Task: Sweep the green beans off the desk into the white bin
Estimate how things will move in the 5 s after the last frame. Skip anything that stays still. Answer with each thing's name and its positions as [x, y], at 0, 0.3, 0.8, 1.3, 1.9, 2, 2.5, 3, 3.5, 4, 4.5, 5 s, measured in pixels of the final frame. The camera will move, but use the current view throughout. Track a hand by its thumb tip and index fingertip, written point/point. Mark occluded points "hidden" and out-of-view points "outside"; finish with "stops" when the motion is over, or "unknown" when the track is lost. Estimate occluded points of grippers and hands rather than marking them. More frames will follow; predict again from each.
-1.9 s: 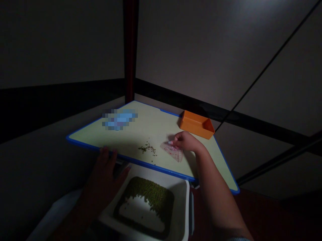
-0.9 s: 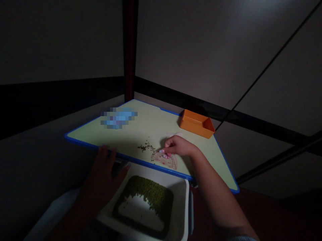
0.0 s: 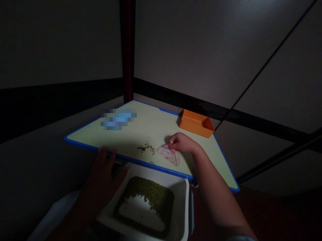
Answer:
pink transparent protractor: [169, 154] [169, 155] [165, 158] [168, 155] [170, 149] [169, 150] [166, 156] [167, 157] [162, 155] [160, 160] [164, 154] [163, 152]
right hand: [167, 147]/[173, 150] [165, 148]/[172, 152] [162, 151]/[170, 154] [166, 148]/[172, 152] [168, 141]/[174, 145] [166, 143]/[173, 147] [161, 149]/[170, 152] [161, 152]/[170, 154] [157, 150]/[167, 151] [155, 156]/[164, 155] [160, 145]/[168, 149] [159, 144]/[167, 149]

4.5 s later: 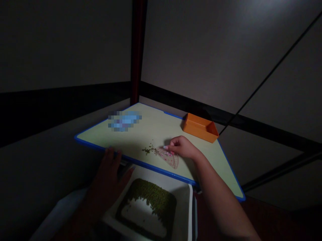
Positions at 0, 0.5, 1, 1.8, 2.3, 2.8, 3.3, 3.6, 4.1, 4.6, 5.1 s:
pink transparent protractor: [168, 157] [167, 155] [168, 159] [169, 164] [165, 162] [162, 161] [165, 161] [161, 163] [170, 162] [166, 162] [165, 164]
right hand: [165, 148]/[173, 153] [164, 147]/[171, 152] [165, 151]/[173, 155] [165, 158]/[173, 161] [160, 156]/[170, 158] [157, 156]/[167, 158] [160, 156]/[170, 157] [157, 158]/[167, 160] [166, 155]/[174, 158] [163, 156]/[172, 158] [162, 159]/[171, 162]

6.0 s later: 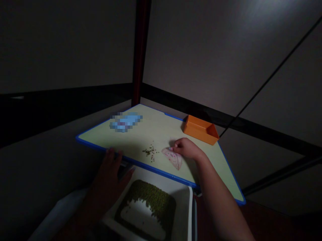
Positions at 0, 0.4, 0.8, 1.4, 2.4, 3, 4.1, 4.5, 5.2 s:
pink transparent protractor: [173, 157] [169, 163] [165, 163] [164, 165] [163, 164] [166, 163] [169, 161] [168, 163] [165, 163]
right hand: [171, 150]/[177, 153] [164, 157]/[173, 159] [160, 159]/[170, 160] [160, 160]/[170, 161] [159, 160]/[169, 161] [164, 157]/[172, 159] [167, 153]/[174, 157] [165, 155]/[173, 159] [163, 157]/[171, 160]

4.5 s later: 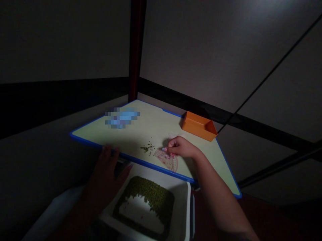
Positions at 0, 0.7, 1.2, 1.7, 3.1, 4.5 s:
pink transparent protractor: [167, 159] [164, 160] [167, 161] [164, 159] stops

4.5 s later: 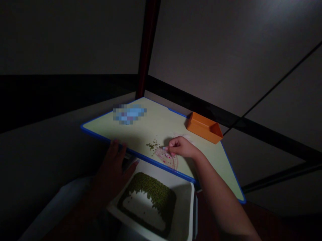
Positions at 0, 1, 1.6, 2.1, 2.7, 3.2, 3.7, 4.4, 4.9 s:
pink transparent protractor: [167, 157] [170, 155] [174, 154] [177, 151] [178, 147] [166, 150] [171, 144] [158, 140] [166, 149]
left hand: [136, 162]/[124, 146] [136, 162]/[124, 146] [136, 161]/[124, 146] [136, 161]/[124, 146] [135, 161]/[124, 146] [136, 161]/[124, 146] [133, 164]/[126, 147] [130, 167]/[125, 145] [131, 167]/[125, 146]
right hand: [164, 151]/[172, 154] [168, 148]/[176, 152] [173, 145]/[180, 150] [176, 143]/[182, 148] [178, 140]/[183, 145] [166, 140]/[173, 146] [171, 136]/[175, 141] [155, 134]/[162, 136] [163, 143]/[170, 144]

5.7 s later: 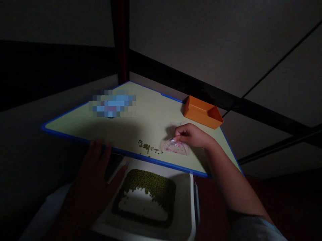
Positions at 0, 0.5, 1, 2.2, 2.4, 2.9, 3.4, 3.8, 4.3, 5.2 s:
pink transparent protractor: [175, 147] [173, 148] [173, 149] [170, 151] [171, 150] [170, 149] [170, 151] [166, 153] [164, 151] [158, 154]
right hand: [172, 141]/[181, 142] [170, 142]/[179, 143] [170, 143]/[180, 145] [166, 145]/[176, 146] [168, 144]/[177, 146] [167, 141]/[174, 144] [166, 145]/[176, 146] [162, 146]/[171, 147] [159, 144]/[170, 145] [153, 146]/[165, 146]

